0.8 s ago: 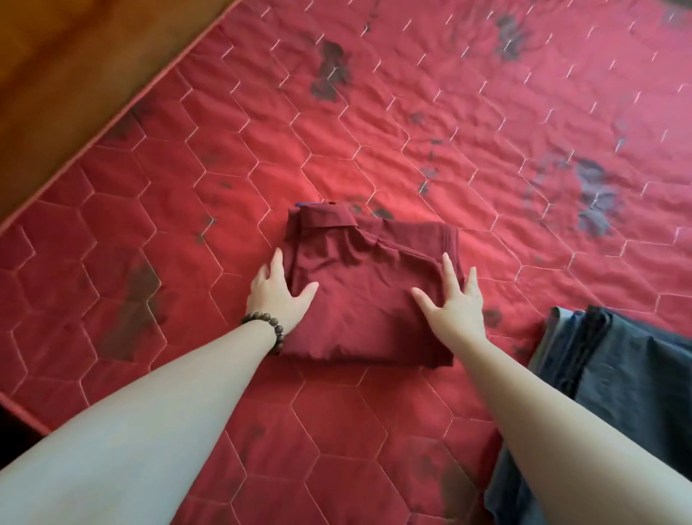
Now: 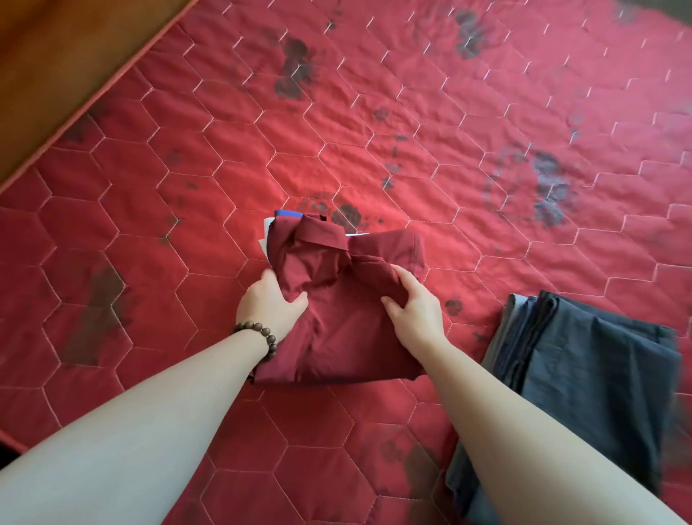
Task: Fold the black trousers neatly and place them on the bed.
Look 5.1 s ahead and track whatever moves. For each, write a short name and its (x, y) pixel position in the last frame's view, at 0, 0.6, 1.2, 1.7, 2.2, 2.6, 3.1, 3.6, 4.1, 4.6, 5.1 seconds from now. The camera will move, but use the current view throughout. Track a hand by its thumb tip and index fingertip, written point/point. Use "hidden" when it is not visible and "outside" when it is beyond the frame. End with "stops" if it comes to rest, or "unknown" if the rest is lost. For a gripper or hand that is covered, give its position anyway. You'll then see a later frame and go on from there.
stack of folded shirts with maroon top: (341, 303) (581, 408) (570, 454) (586, 452) (570, 450) (519, 447) (545, 460) (545, 460) (545, 460) (545, 460) (538, 456)
stack of folded dark trousers: (578, 395) (578, 395) (578, 395) (578, 395) (608, 334) (661, 420) outside outside outside outside (686, 436)
left hand: (305, 289)/(278, 289) (528, 415)/(479, 418) (569, 501)/(523, 512) (565, 493)/(506, 524) (552, 483)/(516, 494) (481, 421)/(443, 414) (515, 440)/(492, 393) (499, 424)/(489, 381) outside/(504, 472) outside/(500, 481) (486, 469)/(447, 418)
right hand: (386, 299)/(390, 264) (641, 367)/(627, 323) (587, 383)/(586, 339) (599, 380)/(604, 287) (582, 383)/(573, 316) (581, 434)/(619, 417) (530, 452)/(516, 408) (552, 447)/(542, 399) outside/(525, 468) outside/(572, 458) (582, 447)/(611, 391)

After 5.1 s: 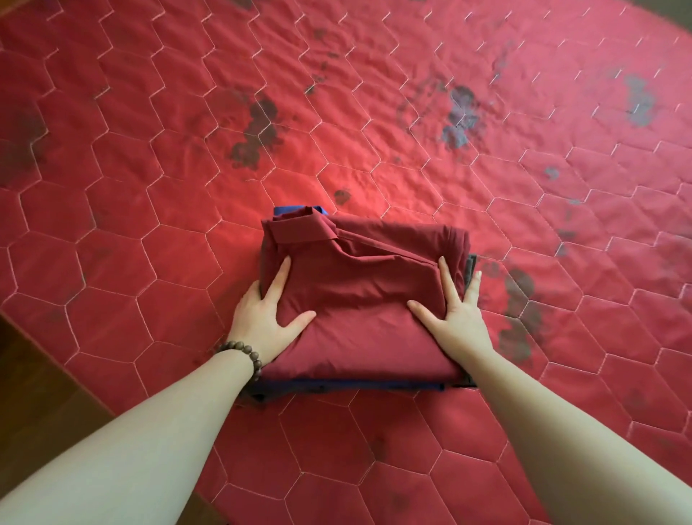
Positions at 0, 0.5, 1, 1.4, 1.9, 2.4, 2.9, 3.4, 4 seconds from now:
stack of folded shirts with maroon top: (362, 301) (362, 311) (349, 346) (216, 386) outside outside outside outside outside
stack of folded dark trousers: (470, 271) (474, 284) (346, 451) outside outside outside outside outside outside
left hand: (315, 308)/(286, 253) (309, 316)/(287, 258) (294, 353)/(270, 290) (144, 407)/(96, 338) outside outside outside outside outside
right hand: (407, 303)/(441, 257) (411, 307)/(444, 262) (403, 337)/(435, 286) (281, 355)/(305, 284) outside outside outside/(20, 192) (16, 233)/(85, 218) outside/(1, 159)

